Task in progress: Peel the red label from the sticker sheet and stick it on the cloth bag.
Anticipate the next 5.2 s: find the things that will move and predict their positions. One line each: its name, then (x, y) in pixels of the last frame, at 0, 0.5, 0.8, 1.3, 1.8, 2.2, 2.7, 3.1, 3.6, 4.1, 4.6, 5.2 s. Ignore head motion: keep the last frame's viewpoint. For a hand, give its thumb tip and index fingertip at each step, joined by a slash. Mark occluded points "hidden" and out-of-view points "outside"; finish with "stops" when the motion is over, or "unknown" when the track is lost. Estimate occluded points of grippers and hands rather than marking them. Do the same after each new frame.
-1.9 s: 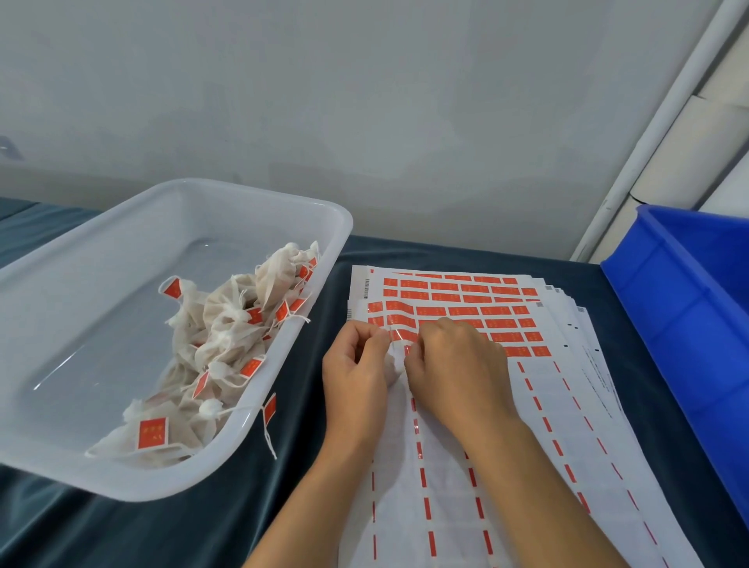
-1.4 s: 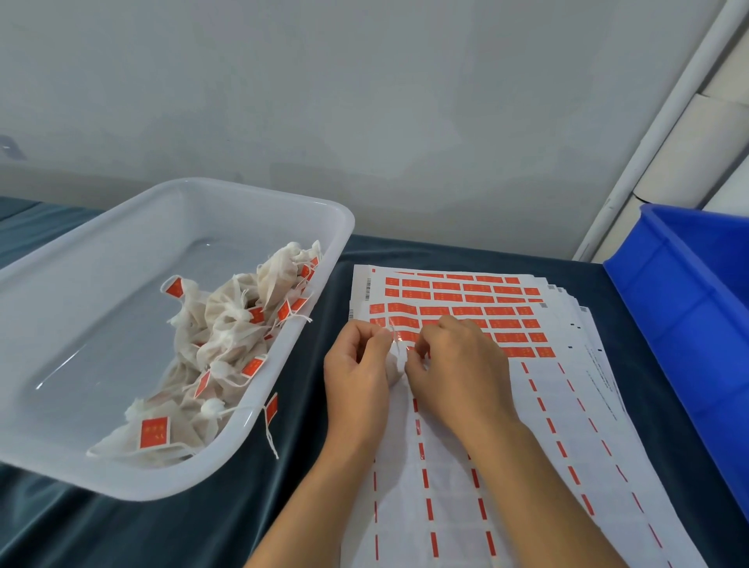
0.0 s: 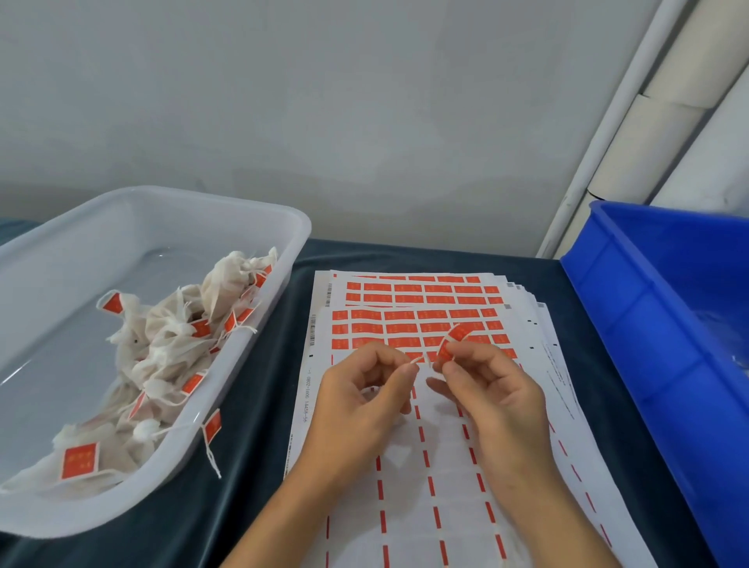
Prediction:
red label: (454, 342) (455, 338) (461, 336) (473, 333) (478, 335) (480, 348) (437, 379) (436, 380) (431, 379) (423, 378) stops
white cloth bag: (371, 395) (381, 401) (384, 403) (387, 400) (384, 397) (391, 421) (394, 427) (394, 429) (395, 430) (392, 429) (397, 431) (392, 428)
left hand: (415, 360)/(419, 369) (424, 374)/(429, 383) (426, 377)/(432, 388) (424, 376)/(431, 386) (420, 374)/(428, 386) (417, 370)/(424, 381) (416, 370)/(427, 380) (416, 371)/(430, 380) (419, 368)/(431, 382) (413, 368)/(426, 384) (418, 369)/(424, 385) (419, 372)/(422, 382)
right hand: (447, 367)/(446, 347) (444, 373)/(449, 339) (453, 368)/(455, 336) (457, 364)/(464, 337) (467, 358)/(474, 336) (487, 352)/(484, 339) (442, 370)/(437, 362) (439, 368)/(437, 362) (430, 374)/(434, 367) (463, 363)/(456, 355) (432, 377)/(425, 374) (441, 371)/(427, 382)

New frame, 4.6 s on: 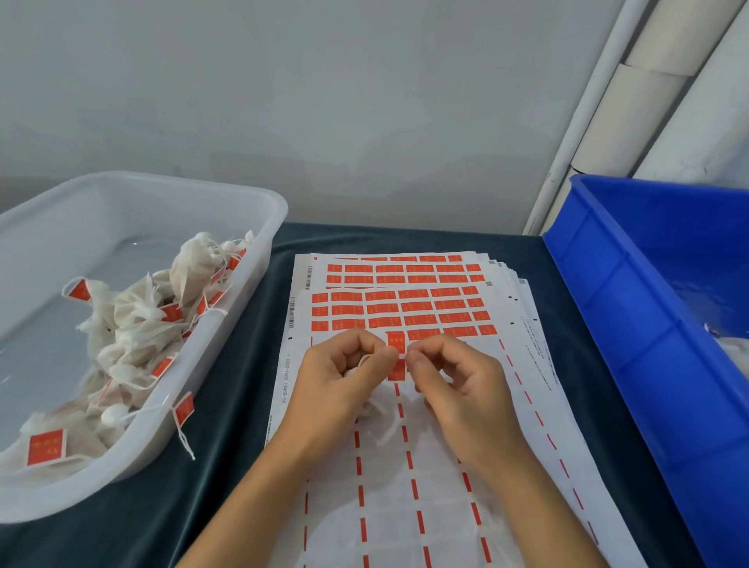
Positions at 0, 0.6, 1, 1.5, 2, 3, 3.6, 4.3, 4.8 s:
red label: (397, 355) (396, 355) (396, 355) (397, 353) (406, 356) (411, 370) (409, 369) (408, 369) (401, 363)
white cloth bag: (372, 408) (368, 405) (353, 374) (354, 374) (351, 370) (376, 412) (374, 415) stops
left hand: (392, 345)/(399, 361) (395, 349)/(397, 358) (394, 350)/(395, 358) (395, 349)/(398, 359) (404, 354)/(398, 351) (406, 356)/(409, 350) (403, 355)/(408, 349) (403, 354)/(409, 351) (392, 350)/(398, 357)
right hand: (407, 353)/(400, 351) (415, 347)/(403, 359) (418, 346)/(403, 357) (406, 354)/(398, 363) (412, 351)/(406, 359) (429, 343)/(417, 347) (427, 345)/(417, 345) (424, 345)/(418, 342) (399, 364)/(401, 338)

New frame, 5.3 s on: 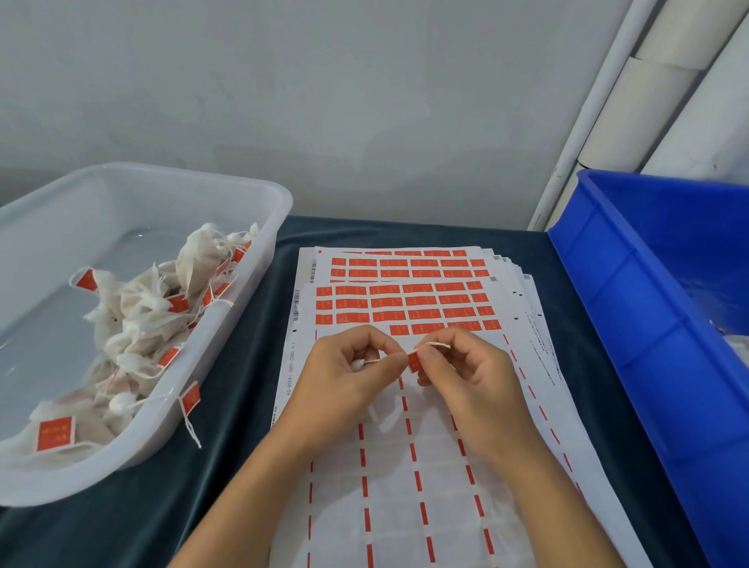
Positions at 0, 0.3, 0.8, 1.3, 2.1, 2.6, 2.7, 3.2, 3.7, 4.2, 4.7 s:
red label: (414, 362) (411, 368) (409, 368) (408, 373) (410, 369) (420, 356) (427, 344) hidden hidden hidden (133, 369)
white cloth bag: (379, 404) (379, 405) (381, 405) (382, 409) (382, 410) (371, 372) (375, 391) (367, 340) (144, 302) (121, 388) (74, 405)
left hand: (403, 353)/(406, 360) (401, 355)/(407, 363) (400, 356)/(404, 365) (398, 356)/(406, 365) (404, 356)/(411, 363) (408, 359)/(401, 343) (401, 360)/(394, 340) (379, 335)/(373, 328) (144, 312)/(137, 301) (114, 386)/(115, 377) (309, 370)/(307, 346)
right hand: (419, 347)/(412, 349) (413, 354)/(408, 356) (410, 358)/(407, 361) (411, 361)/(408, 366) (413, 359)/(409, 363) (429, 345)/(426, 346) (435, 335)/(437, 336) (373, 366)/(374, 333) (127, 372)/(87, 299) (128, 392)/(112, 377) (309, 369)/(284, 327)

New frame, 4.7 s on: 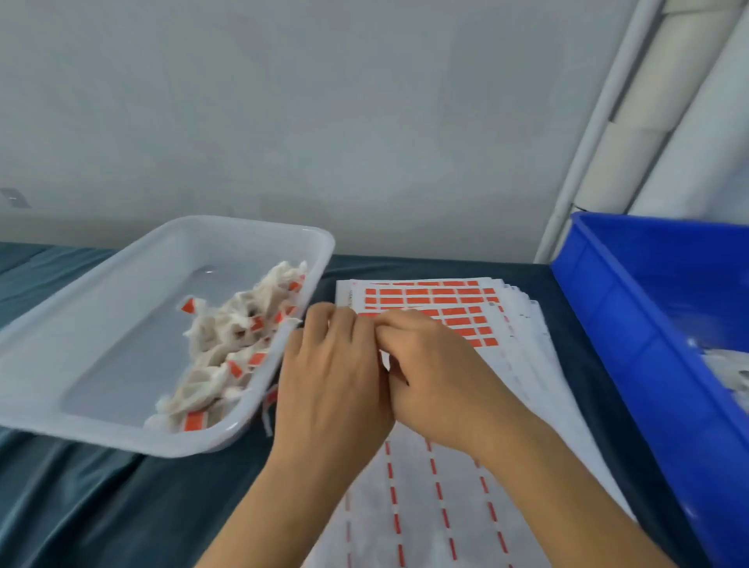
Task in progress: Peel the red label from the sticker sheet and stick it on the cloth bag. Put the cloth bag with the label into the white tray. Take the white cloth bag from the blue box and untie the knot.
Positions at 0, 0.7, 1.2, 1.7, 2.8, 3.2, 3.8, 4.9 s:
white cloth bag: hidden (744, 368) (744, 368) (682, 329) (444, 376) (444, 375) (450, 375) (453, 372)
left hand: (367, 367)/(365, 350) (510, 400)/(504, 359) (565, 453)/(568, 385) (564, 453)/(568, 391) (442, 349)/(438, 358) (457, 352)/(444, 357) (473, 370)/(463, 380) (461, 353)/(467, 364)
right hand: (369, 365)/(350, 335) (492, 380)/(489, 384) (705, 308)/(720, 311) (698, 338)/(712, 337) (443, 341)/(438, 334) (469, 343)/(463, 346) (494, 339)/(505, 344) (455, 350)/(448, 343)

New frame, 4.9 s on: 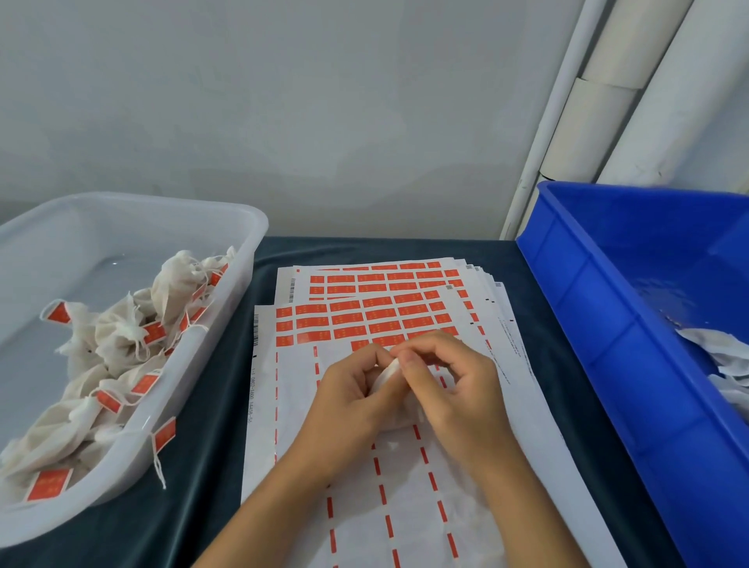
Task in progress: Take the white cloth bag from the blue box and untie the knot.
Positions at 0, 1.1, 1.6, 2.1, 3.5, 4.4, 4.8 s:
white cloth bag: (396, 389) (397, 389) (382, 385) (384, 352) (377, 364) (380, 374) (380, 379)
left hand: (410, 357)/(418, 369) (401, 359)/(415, 392) (388, 358)/(404, 384) (389, 341)/(412, 354) (395, 351)/(401, 350) (393, 365)/(403, 379) (399, 358)/(407, 385)
right hand: (402, 354)/(395, 345) (434, 344)/(440, 343) (421, 342)/(420, 343) (397, 358)/(397, 355) (396, 351)/(386, 362) (405, 351)/(402, 350) (403, 350)/(401, 349)

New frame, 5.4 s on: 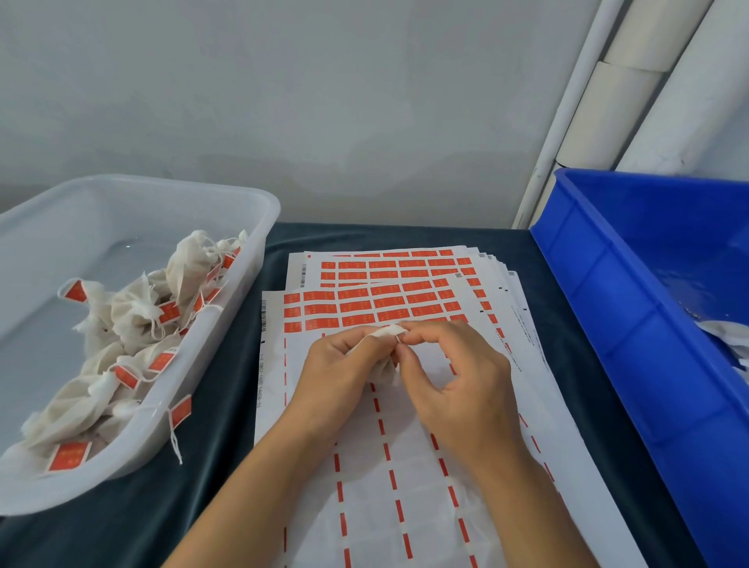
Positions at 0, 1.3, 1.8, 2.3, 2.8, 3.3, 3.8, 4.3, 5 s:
white cloth bag: (385, 355) (389, 356) (395, 355) (381, 348) (387, 348) (397, 357) (409, 403) (356, 360) (333, 359)
left hand: (387, 326)/(410, 345) (407, 342)/(422, 343) (404, 344)/(420, 348) (398, 333)/(408, 338) (401, 342)/(406, 332) (404, 351)/(422, 346) (413, 351)/(414, 362) (334, 305)/(346, 312) (289, 319)/(304, 320)
right hand: (398, 354)/(408, 332) (418, 355)/(414, 367) (441, 337)/(451, 367) (421, 321)/(411, 331) (449, 315)/(430, 312) (465, 316)/(454, 314) (451, 321)/(433, 324) (425, 335)/(422, 348) (341, 330)/(382, 307)

